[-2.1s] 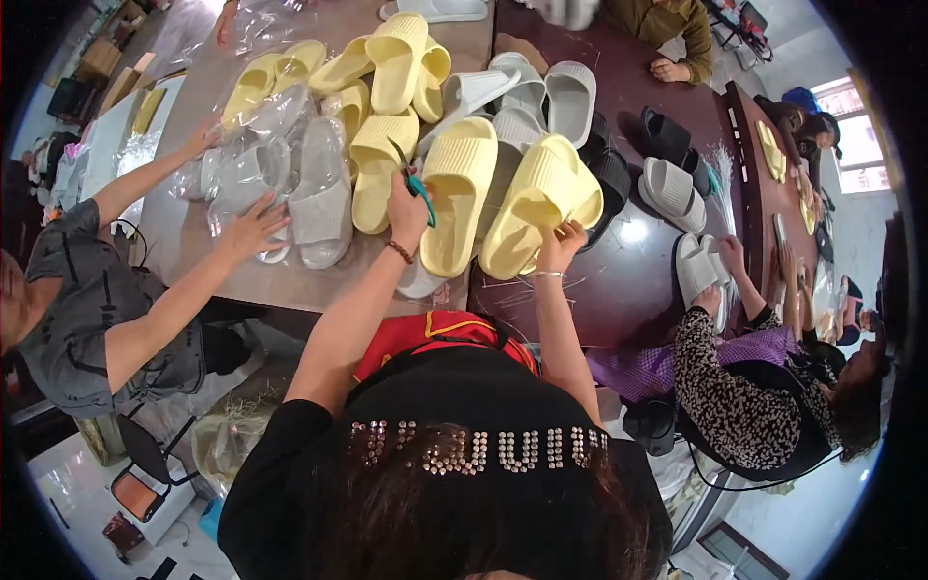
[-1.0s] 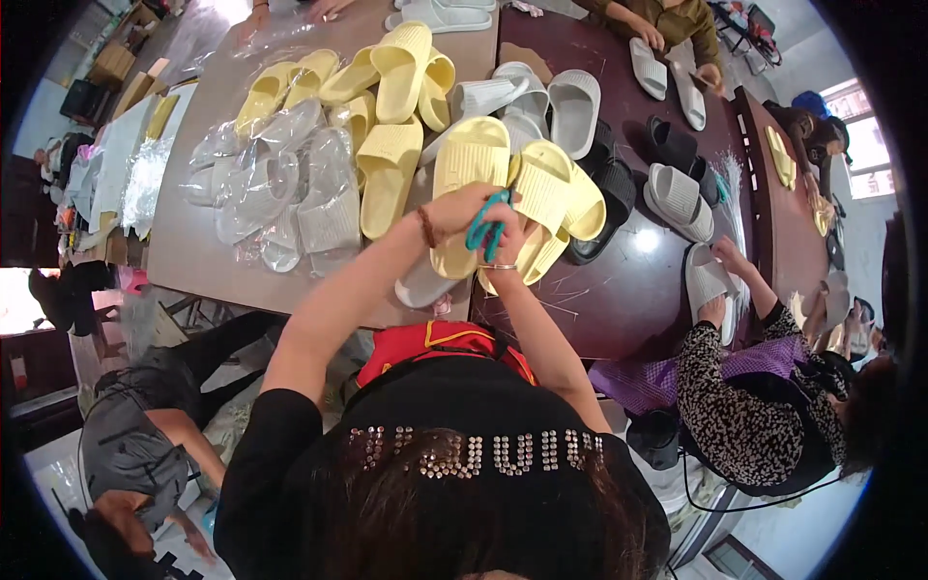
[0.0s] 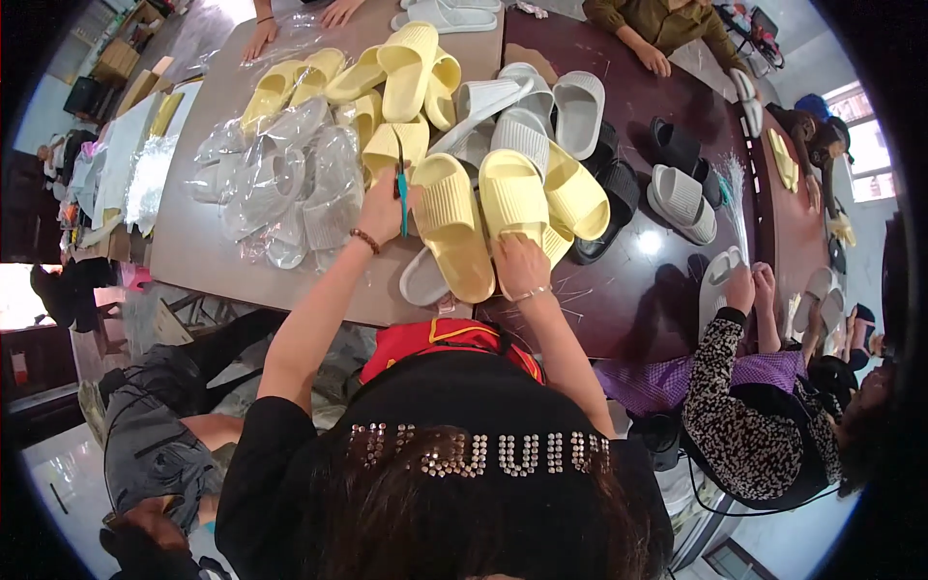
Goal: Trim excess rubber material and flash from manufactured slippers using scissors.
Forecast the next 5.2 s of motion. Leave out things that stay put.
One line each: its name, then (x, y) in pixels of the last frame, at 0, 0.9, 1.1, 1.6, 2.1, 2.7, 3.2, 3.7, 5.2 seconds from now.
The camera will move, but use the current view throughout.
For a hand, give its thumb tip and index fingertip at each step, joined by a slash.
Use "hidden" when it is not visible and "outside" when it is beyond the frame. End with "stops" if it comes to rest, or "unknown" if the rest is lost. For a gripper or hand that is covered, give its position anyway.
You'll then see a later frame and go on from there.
teal-handled scissors: (402, 186) (438, 190) (430, 188) (354, 211) (346, 225) (458, 238) (408, 252) (408, 244) (452, 205)
yellow ribbed slipper: (451, 225) (459, 232) (458, 235) (427, 237) (438, 235) (518, 233) (646, 260) (669, 180) (669, 180)
yellow ribbed slipper: (515, 210) (518, 223) (513, 229) (546, 228) (534, 205) (581, 218) (676, 252) (684, 214) (684, 214)
light gray ribbed slipper: (483, 104) (483, 104) (483, 104) (483, 104) (483, 104) (483, 104) (483, 104) (483, 104) (488, 204)
light gray ribbed slipper: (519, 141) (519, 141) (519, 141) (519, 141) (519, 141) (519, 141) (519, 141) (519, 141) (535, 227)
left hand: (417, 188)/(406, 167) (447, 212)/(450, 170) (443, 212)/(449, 169) (380, 212)/(369, 188) (365, 224)/(349, 204) (475, 231)/(454, 210) (432, 249)/(421, 231) (422, 246)/(410, 229) (463, 212)/(447, 185)
right hand: (496, 245)/(503, 251) (466, 264)/(457, 250) (532, 218)/(527, 196) (550, 236)/(565, 227) (515, 240)/(547, 223) (544, 255)/(554, 226) (679, 262)/(662, 245) (579, 177)/(589, 164) (520, 267)/(540, 252)

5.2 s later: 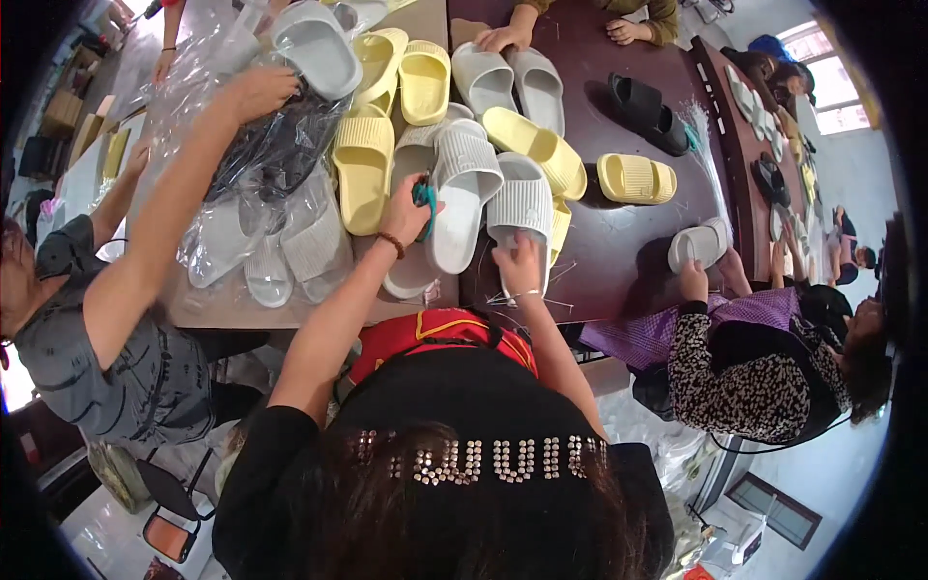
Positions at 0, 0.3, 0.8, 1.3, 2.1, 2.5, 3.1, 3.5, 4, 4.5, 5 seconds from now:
teal-handled scissors: (425, 196) (424, 195) (449, 187) (512, 215) (425, 184) (397, 204) (403, 201) (405, 188) (397, 200) (343, 174) (364, 164)
light gray ribbed slipper: (463, 191) (463, 183) (528, 144) (571, 184) (532, 181) (446, 223) (454, 214) (438, 228) (414, 236) (352, 232) (376, 222)
light gray ribbed slipper: (519, 215) (538, 190) (704, 170) (715, 211) (672, 164) (489, 193) (500, 189) (497, 185) (477, 193) (436, 218) (479, 196)
left hand: (437, 201)/(417, 176) (429, 203)/(418, 169) (461, 197)/(450, 152) (530, 214)/(536, 181) (445, 178)/(441, 144) (415, 206)/(409, 183) (416, 196)/(420, 179) (417, 196)/(411, 160) (401, 216)/(404, 177) (348, 187)/(344, 153) (370, 186)/(375, 151)
right hand: (503, 249)/(522, 230) (503, 214)/(516, 185) (546, 181)/(564, 160) (594, 204)/(607, 193) (569, 197)/(581, 173) (487, 218)/(491, 204) (494, 222)/(503, 199) (481, 232)/(486, 202) (456, 225)/(488, 194) (483, 225)/(501, 209) (519, 217)/(522, 207)

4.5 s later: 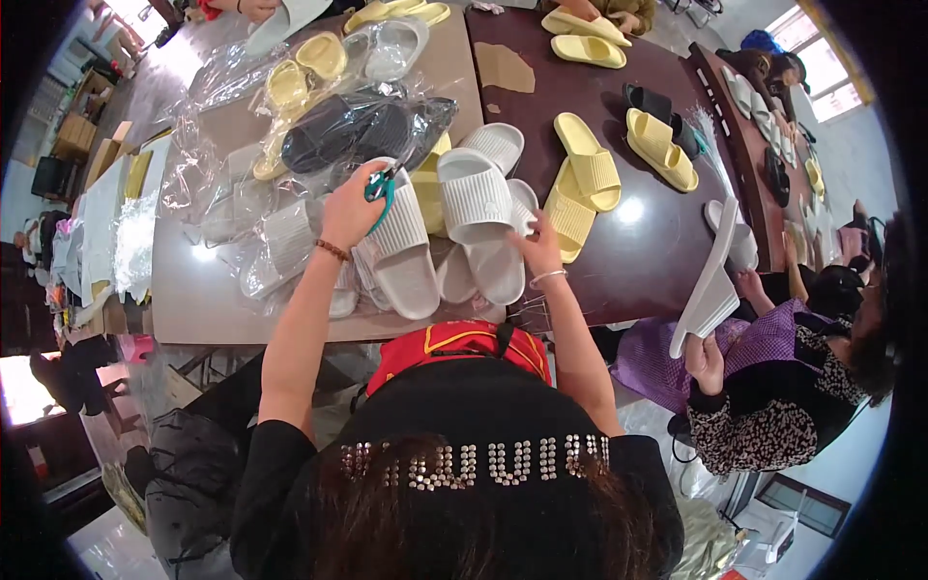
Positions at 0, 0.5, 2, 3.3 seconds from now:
teal-handled scissors: (381, 186) (402, 174) (436, 172) (481, 238)
light gray ribbed slipper: (397, 236) (422, 225) (425, 237) (488, 225)
light gray ribbed slipper: (480, 217) (524, 192) (493, 219) (572, 220)
left hand: (386, 197)/(380, 165) (409, 195)/(411, 163) (436, 183)/(438, 155) (492, 241)/(505, 213)
right hand: (513, 231)/(528, 216) (547, 222)/(549, 212) (457, 255)/(478, 229) (517, 244)/(538, 216)

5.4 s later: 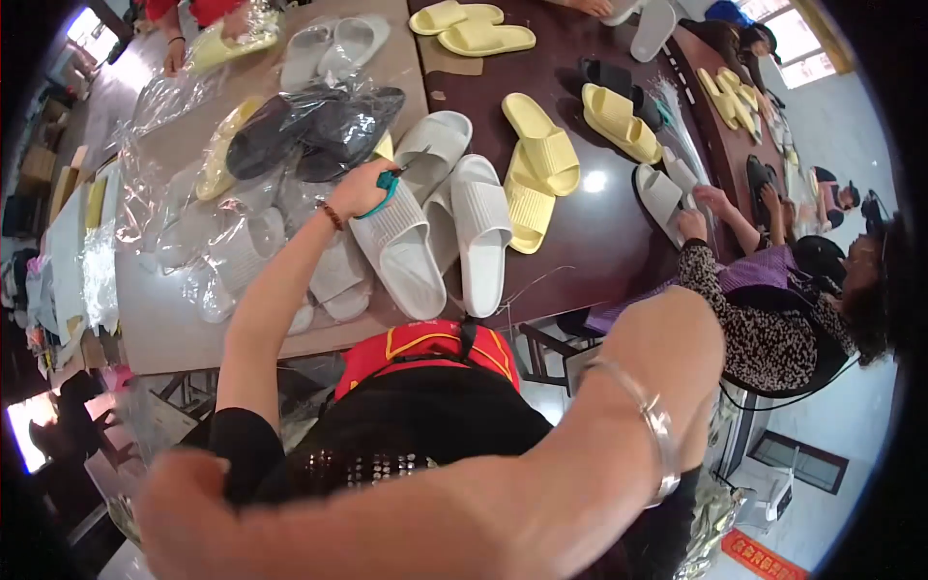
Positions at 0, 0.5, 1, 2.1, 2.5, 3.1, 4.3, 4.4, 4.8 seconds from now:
teal-handled scissors: (387, 183) (442, 172) (319, 122) (395, 276) (417, 258) (359, 275) (396, 241) (386, 247) (343, 207)
light gray ribbed slipper: (397, 244) (436, 228) (394, 162) (445, 217) (494, 219) (658, 189) stops
light gray ribbed slipper: (481, 229) (500, 228) (501, 182) (492, 156) (555, 163) (684, 211) stops
yellow ribbed slipper: (542, 144) (542, 144) (542, 144) (542, 144) (542, 144) (542, 144) (473, 246) (443, 238) (387, 237)
yellow ribbed slipper: (528, 203) (528, 203) (528, 203) (528, 203) (528, 203) (528, 203) (543, 237) (523, 228) (460, 225)
left hand: (407, 192)/(415, 171) (437, 193)/(453, 159) (341, 131)/(333, 92) (394, 254)/(393, 242) (429, 252)/(425, 232) (379, 276)/(363, 252) (442, 261)/(392, 193) (434, 258)/(379, 201) (376, 209)/(347, 183)
right hand: (256, 560)/(257, 530) (500, 230)/(493, 238) (499, 211)/(493, 207) (447, 272)/(467, 228) (512, 239)/(529, 218) (633, 166)/(626, 167) (532, 185)/(522, 171) (498, 183)/(481, 163) (514, 220)/(522, 195)

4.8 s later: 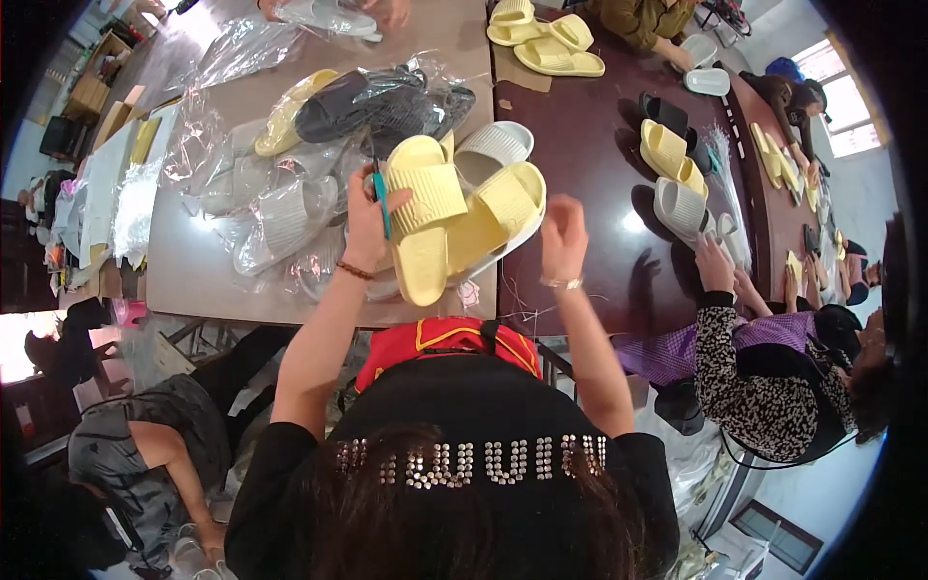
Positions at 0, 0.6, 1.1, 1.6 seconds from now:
teal-handled scissors: (380, 188) (376, 167) (450, 141) (381, 167)
yellow ribbed slipper: (422, 215) (428, 193) (475, 180) (418, 210)
yellow ribbed slipper: (490, 220) (543, 196) (525, 232) (476, 254)
left hand: (412, 193)/(386, 167) (403, 166)/(385, 135) (462, 157)/(456, 126) (388, 185)/(380, 158)
right hand: (542, 221)/(551, 198) (561, 211)/(580, 197) (502, 224)/(519, 191) (451, 225)/(454, 222)

